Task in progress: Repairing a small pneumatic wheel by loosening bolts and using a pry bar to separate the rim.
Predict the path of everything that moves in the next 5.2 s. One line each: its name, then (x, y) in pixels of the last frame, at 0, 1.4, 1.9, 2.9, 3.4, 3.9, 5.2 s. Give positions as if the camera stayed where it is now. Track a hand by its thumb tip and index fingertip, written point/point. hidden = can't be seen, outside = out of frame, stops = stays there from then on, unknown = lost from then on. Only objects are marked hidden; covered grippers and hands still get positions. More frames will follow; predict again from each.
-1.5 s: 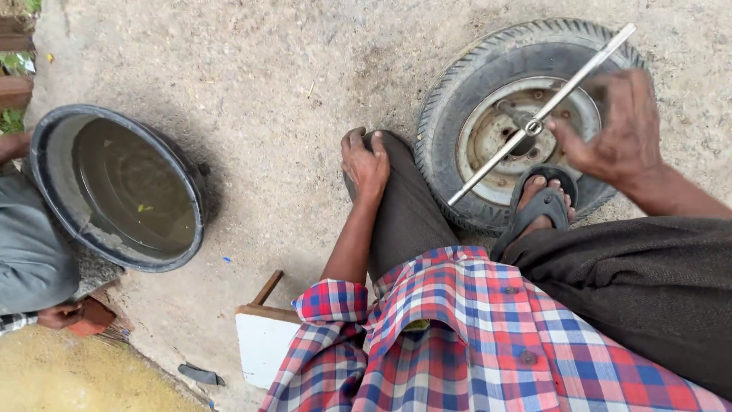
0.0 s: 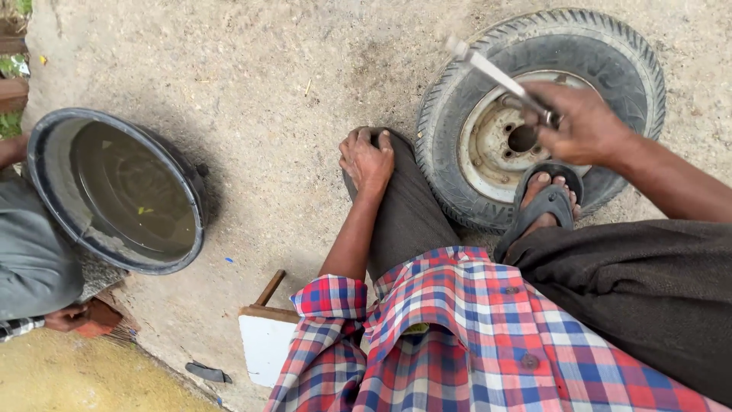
metal T-handle socket wrench: (544, 114) (524, 111) (524, 108) (585, 79) (575, 92) (593, 94) (526, 105)
left hand: (384, 132)/(375, 130) (386, 129)/(379, 128) (385, 130)/(376, 126) (384, 129)/(375, 126) (386, 126)/(375, 120) (501, 79)/(522, 70) (466, 125)/(438, 64)
right hand: (538, 136)/(507, 99) (539, 126)/(533, 116) (513, 114)/(524, 114) (560, 85)/(562, 78) (560, 94)/(576, 100) (574, 97)/(591, 92) (518, 119)/(524, 106)

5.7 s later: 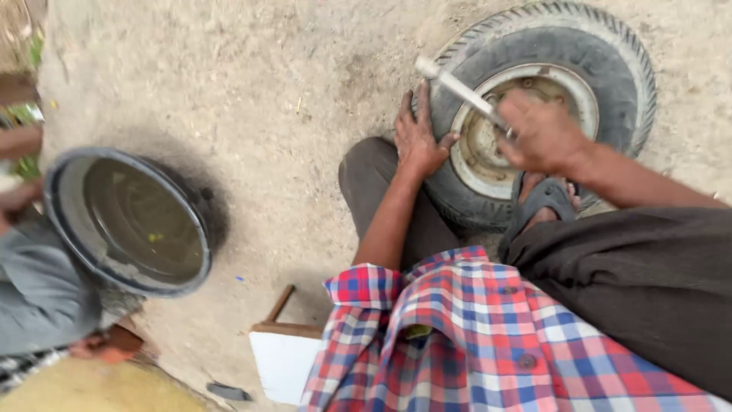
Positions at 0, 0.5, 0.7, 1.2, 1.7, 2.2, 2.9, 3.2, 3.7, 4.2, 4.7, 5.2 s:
metal T-handle socket wrench: (507, 128) (529, 103) (536, 110) (424, 151) (481, 118) (560, 94) (669, 107) outside (716, 168) (710, 167) (705, 171) (695, 174)
left hand: (462, 135)/(426, 79) (461, 134)/(427, 76) (461, 135)/(426, 76) (451, 136)/(425, 80) (495, 126)/(483, 71) (495, 108)/(501, 77) (446, 106)/(421, 50) (442, 104)/(416, 48) (435, 118)/(462, 89) (514, 151)/(519, 151) (546, 105)/(555, 90) unknown
right hand: (515, 119)/(518, 108) (517, 116)/(523, 92) (555, 96)/(557, 43) (466, 156)/(429, 130) (533, 146)/(498, 94) (555, 105)/(553, 93) (667, 123)/(681, 116) outside (692, 186)/(701, 177) (694, 178)/(703, 170) (692, 187)/(701, 177) (679, 183)/(693, 179)

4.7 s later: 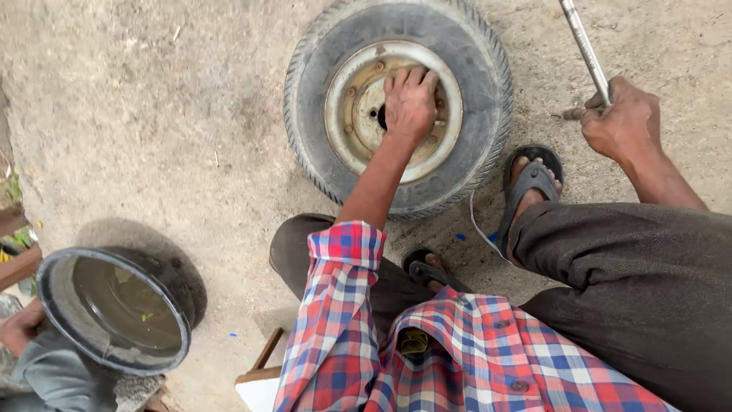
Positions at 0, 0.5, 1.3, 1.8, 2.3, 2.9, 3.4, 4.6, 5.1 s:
metal T-handle socket wrench: (605, 98) (591, 106) (602, 83) (611, 62) (603, 48) (622, 69) (591, 4) (426, 69) (445, 44)
small tire with white rim: (396, 110) (396, 110) (396, 93) (389, 100) (369, 118) (371, 95) (365, 114) (369, 115) (376, 109)
right hand: (600, 117)/(604, 105) (583, 118)/(596, 110) (593, 96)/(605, 87) (601, 86)/(612, 73) (599, 75)/(607, 67) (611, 96)/(621, 88) (549, 44)/(553, 32) (419, 84)/(402, 79) unknown

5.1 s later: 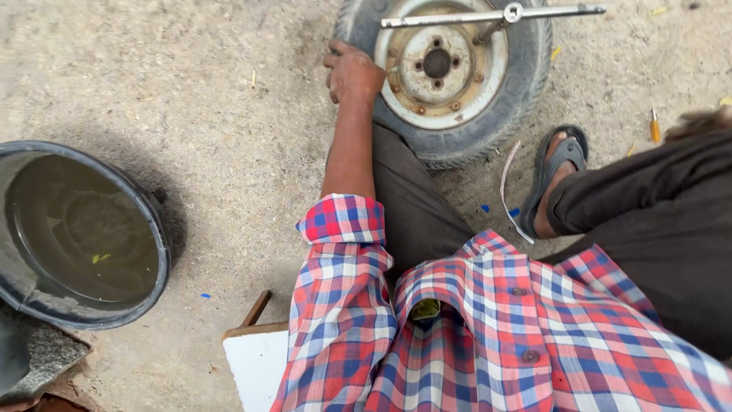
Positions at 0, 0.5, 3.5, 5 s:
metal T-handle socket wrench: (510, 15) (510, 15) (504, 56) (507, 47)
small tire with white rim: (440, 61) (456, 40) (449, 26) (449, 26)
left hand: (380, 73)/(323, 42) (379, 63)/(326, 36) outside (451, 7)/(420, 0)

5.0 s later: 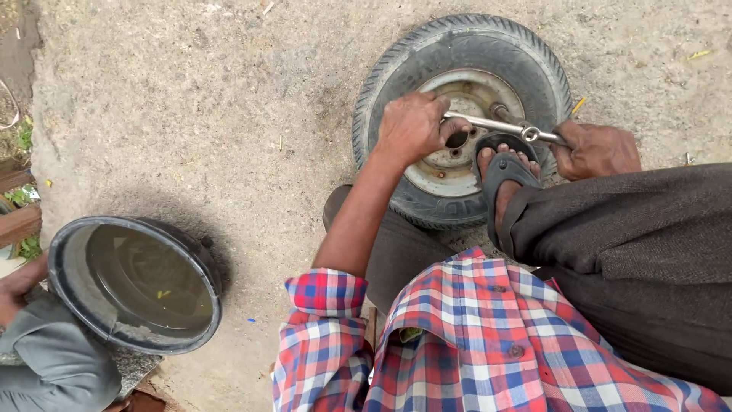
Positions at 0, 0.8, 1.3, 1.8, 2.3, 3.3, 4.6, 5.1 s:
metal T-handle socket wrench: (528, 134) (541, 143) (549, 130) (559, 138) (572, 148) (534, 130) (541, 128) (541, 132)
left hand: (469, 130)/(441, 113) (485, 179)/(476, 174) (515, 184)/(516, 196) (531, 191)/(534, 191) (567, 197)/(568, 204) (513, 91)/(477, 96) (522, 203)/(499, 186) (541, 108)/(507, 99)
right hand: (549, 140)/(557, 136) (601, 104)/(612, 75) (575, 76)/(596, 65) (584, 67)/(605, 46) (572, 72)/(592, 49) (562, 178)/(563, 162) (589, 42)/(585, 10) (540, 179)/(546, 182)

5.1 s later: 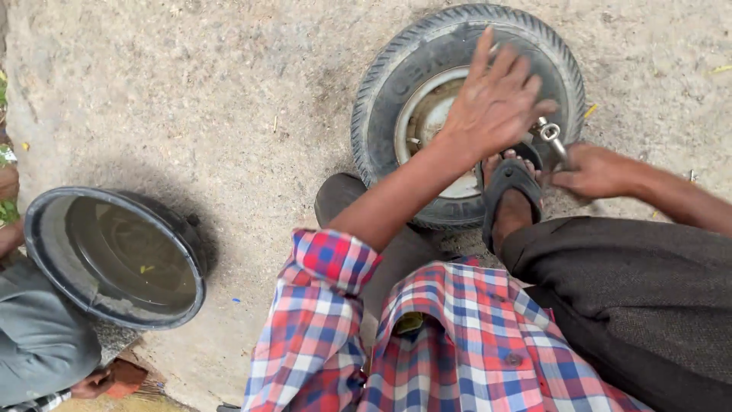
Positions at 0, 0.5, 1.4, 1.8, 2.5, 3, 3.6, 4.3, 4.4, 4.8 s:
metal T-handle socket wrench: (549, 132) (542, 151) (555, 114) (551, 107) (527, 111) (509, 115) (590, 77) (494, 82) (490, 80) (515, 92)
left hand: (555, 107)/(520, 95) (516, 183)/(494, 180) (518, 216)/(513, 212) (397, 172)/(377, 162) (473, 217)/(463, 199) (369, 144)/(329, 133) (381, 144)/(338, 129) (377, 143)/(336, 128) (375, 142)/(335, 128) (499, 104)/(511, 64)
right hand: (544, 180)/(549, 183) (555, 147)/(581, 89) (528, 145)/(547, 98) (557, 134)/(548, 104) unknown

